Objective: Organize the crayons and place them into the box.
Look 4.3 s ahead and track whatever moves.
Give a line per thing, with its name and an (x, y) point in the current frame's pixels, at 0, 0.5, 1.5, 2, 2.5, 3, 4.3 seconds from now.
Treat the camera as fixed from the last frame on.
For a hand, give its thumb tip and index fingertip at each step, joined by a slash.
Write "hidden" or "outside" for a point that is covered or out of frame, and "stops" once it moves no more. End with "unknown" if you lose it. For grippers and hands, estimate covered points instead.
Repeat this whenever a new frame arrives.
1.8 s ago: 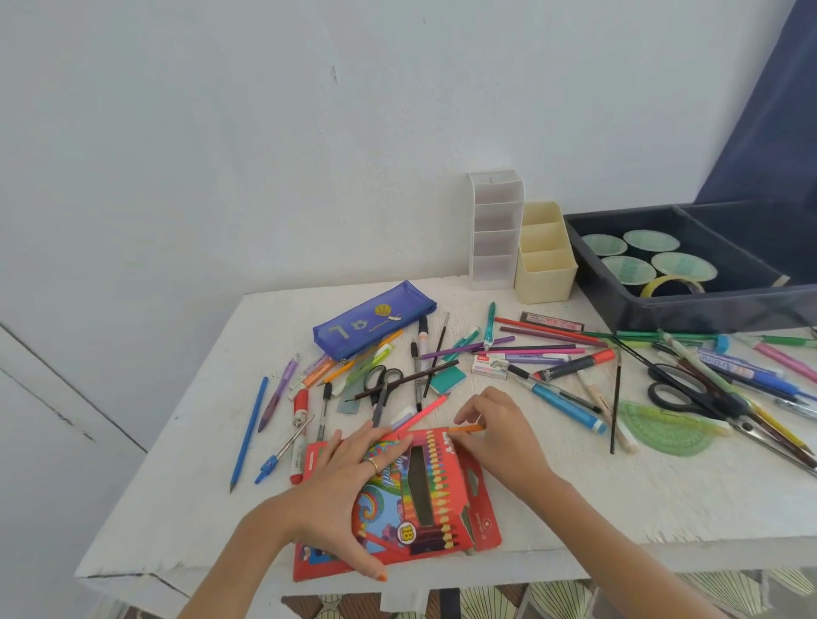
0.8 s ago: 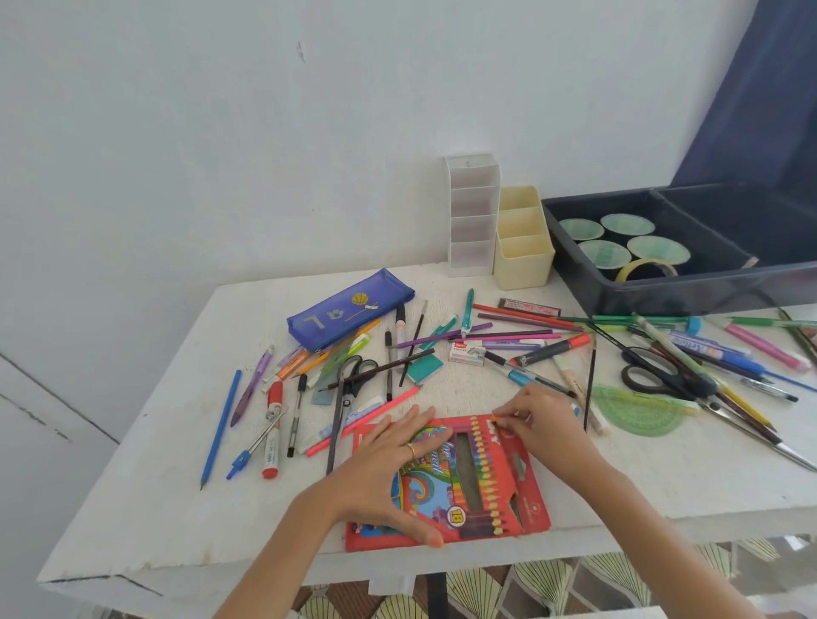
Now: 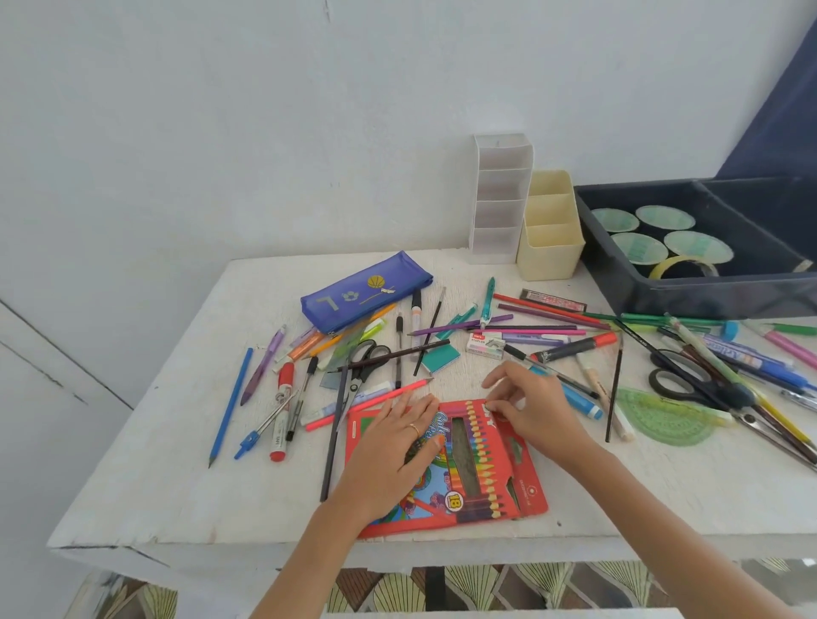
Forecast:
neon coral colored pencil: (368, 403) (359, 389) (563, 418) (520, 434) hidden hidden hidden
dark violet colored pencil: (526, 327) (526, 327) (526, 327) (526, 327) (526, 327) (526, 327) (537, 357)
left hand: (441, 433)/(441, 391) (438, 433)/(438, 389) (434, 425)/(437, 391) (433, 426)/(436, 390) (433, 427)/(436, 388) (430, 421)/(438, 388) (419, 406)/(425, 376)
right hand: (491, 404)/(488, 390) (426, 381)/(415, 381) (616, 397)/(590, 391) (503, 411)/(492, 410) (489, 410)/(485, 404) (504, 379)/(492, 377) (544, 340)/(530, 350)

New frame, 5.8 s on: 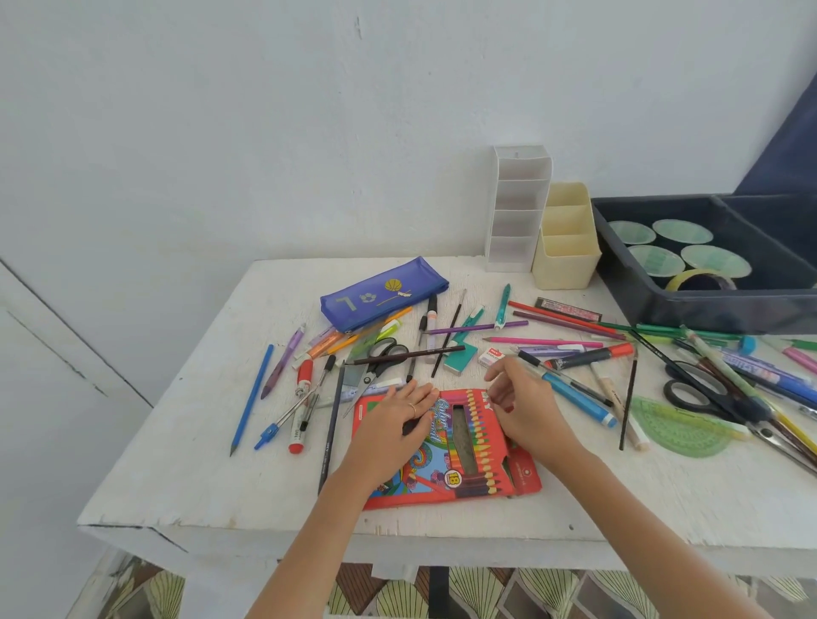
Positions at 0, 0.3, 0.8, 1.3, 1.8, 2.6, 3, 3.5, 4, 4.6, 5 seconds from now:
blue colored pencil: (251, 398) (251, 398) (251, 398) (242, 396) (345, 343) (553, 413) (459, 409) (456, 407) hidden hidden hidden
dark gray colored pencil: (331, 429) (331, 429) (331, 429) (331, 429) (331, 429) (331, 429) (331, 429) (331, 429) (331, 429) (354, 414) (498, 377)
left hand: (431, 409)/(438, 381) (432, 408)/(439, 378) (253, 398)/(258, 378) (120, 498)/(124, 471) (276, 413)/(286, 389) (440, 403)/(441, 374) (438, 406)/(441, 374) (437, 408)/(440, 374) (347, 386)/(359, 369) (265, 413)/(279, 394) (397, 399)/(407, 382)
right hand: (491, 402)/(486, 383) (492, 399)/(478, 385) (320, 376)/(308, 383) (227, 424)/(242, 416) (369, 362)/(366, 358) (585, 411)/(560, 402) (488, 399)/(487, 397) (493, 397)/(489, 388) (397, 350)/(383, 357) (408, 387)/(376, 378) (565, 383)/(543, 371)

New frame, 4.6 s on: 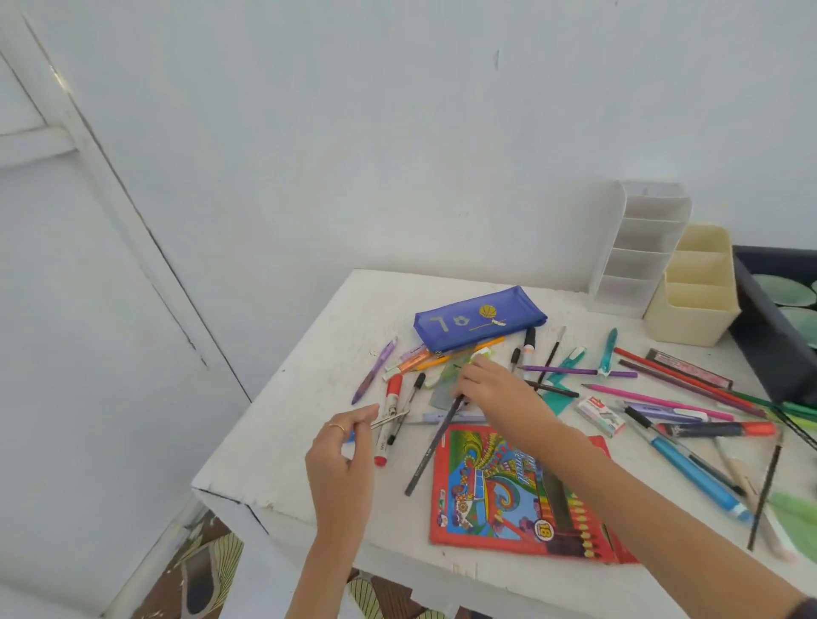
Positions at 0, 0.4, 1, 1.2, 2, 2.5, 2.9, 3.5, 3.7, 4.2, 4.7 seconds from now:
dark gray colored pencil: (438, 438) (601, 431) (613, 479) (553, 461) (547, 455) hidden hidden hidden hidden hidden hidden
dark brown colored pencil: (526, 383) (526, 383) (526, 383) (526, 383) (526, 383) (532, 368) (578, 380) (650, 447) (613, 479) (559, 472) hidden
left hand: (362, 421)/(377, 406) (488, 434)/(500, 417) (515, 451)/(515, 422) (515, 450)/(514, 419) (516, 453)/(517, 420) (476, 415)/(481, 390) (482, 421)/(489, 399) (504, 451)/(503, 417) stops
right hand: (495, 421)/(465, 405) (684, 455)/(657, 436) (659, 492)/(638, 471) (594, 465)/(586, 452) (594, 444)/(578, 442) (492, 357)/(490, 342) (548, 320)/(543, 291) (665, 435)/(676, 424) (610, 481)/(620, 471) (587, 464)/(587, 461) (592, 471)/(597, 466)

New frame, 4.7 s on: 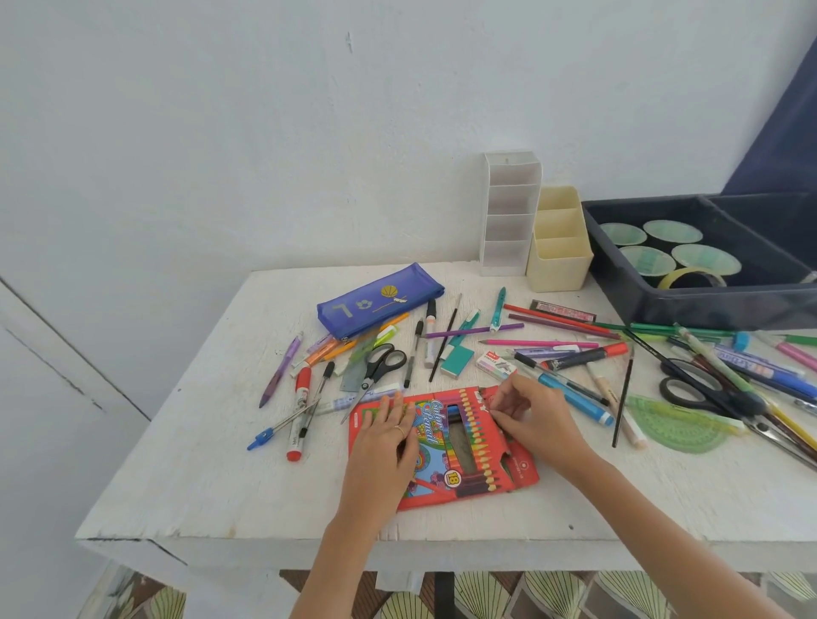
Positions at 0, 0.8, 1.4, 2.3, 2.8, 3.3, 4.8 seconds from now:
yellow-orange colored pencil: (366, 336) (366, 336) (352, 341) (553, 389) (501, 404) (484, 424) (455, 426)
left hand: (416, 422)/(413, 390) (339, 382)/(340, 354) (262, 400)/(262, 372) (414, 418)/(411, 384) (416, 424)/(412, 389) (419, 424)/(410, 389) (409, 373)/(404, 344)
right hand: (492, 415)/(493, 409) (377, 351)/(368, 355) (315, 347)/(307, 347) (595, 351)/(603, 335) (541, 384)/(546, 375) (504, 416)/(502, 406) (438, 333)/(430, 323)

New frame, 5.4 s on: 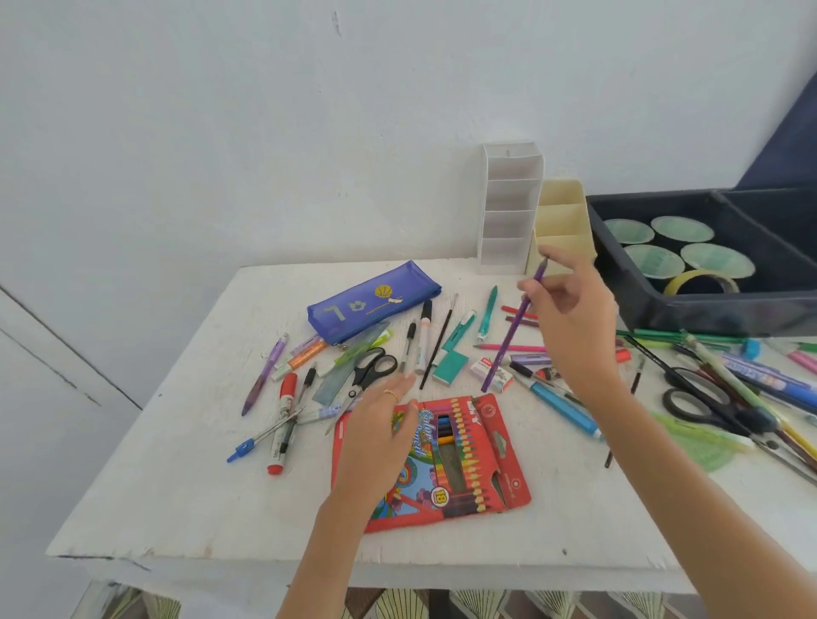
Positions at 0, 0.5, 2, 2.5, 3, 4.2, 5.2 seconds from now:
purple colored pencil: (514, 325) (498, 430) (443, 445) stops
pink colored pencil: (529, 348) (529, 348) (535, 348) (528, 335) (542, 385) (445, 451) hidden
left hand: (413, 398)/(413, 366) (406, 441)/(406, 408) (440, 383)/(432, 352) (434, 361)/(434, 339) (421, 402)/(420, 379) (419, 436)/(410, 398) (492, 370)/(497, 347)
right hand: (529, 279)/(544, 245) (534, 414)/(549, 403) (520, 344)/(509, 338) (489, 325)/(485, 320) (563, 340)/(576, 304) (481, 448)/(482, 442) (573, 380)/(558, 372)

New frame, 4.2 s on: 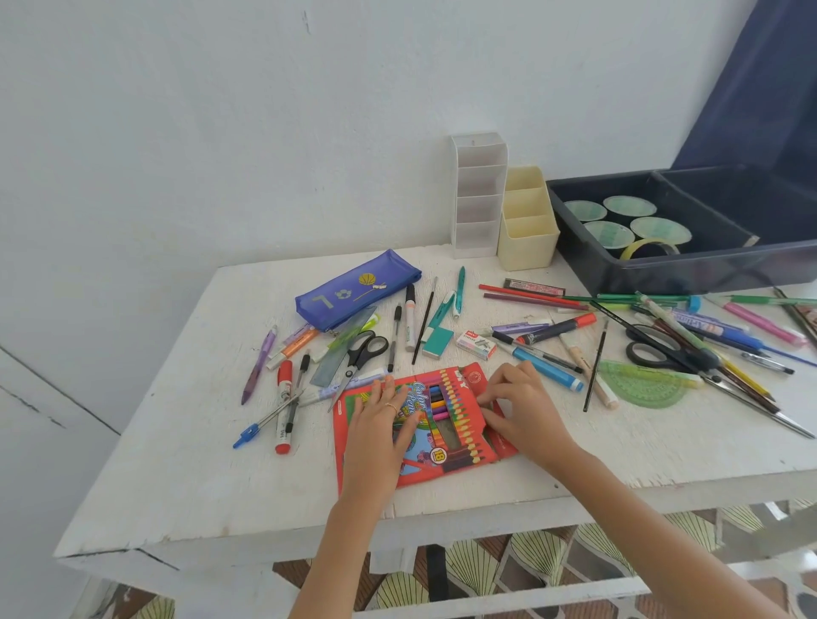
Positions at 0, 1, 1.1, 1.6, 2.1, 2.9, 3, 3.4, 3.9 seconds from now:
maroon colored pencil: (535, 301) (535, 301) (535, 301) (535, 301) (548, 307) (526, 396) (514, 403) (475, 411) (442, 419)
red colored pencil: (534, 296) (534, 296) (534, 296) (542, 298) (537, 294) (421, 373) (422, 377) (423, 385) (418, 384)
left hand: (417, 404)/(405, 372) (479, 337)/(481, 317) (487, 317)/(487, 302) (529, 283)/(532, 280) (518, 282)/(516, 277) (393, 386)/(395, 382) (395, 394)/(396, 387) stops
right hand: (474, 409)/(474, 404) (550, 341)/(536, 335) (568, 320)/(555, 313) (572, 308)/(561, 303) (600, 334)/(574, 304) (586, 402)/(551, 386) (571, 404)/(539, 392) (479, 403)/(473, 398) (474, 419)/(473, 410)

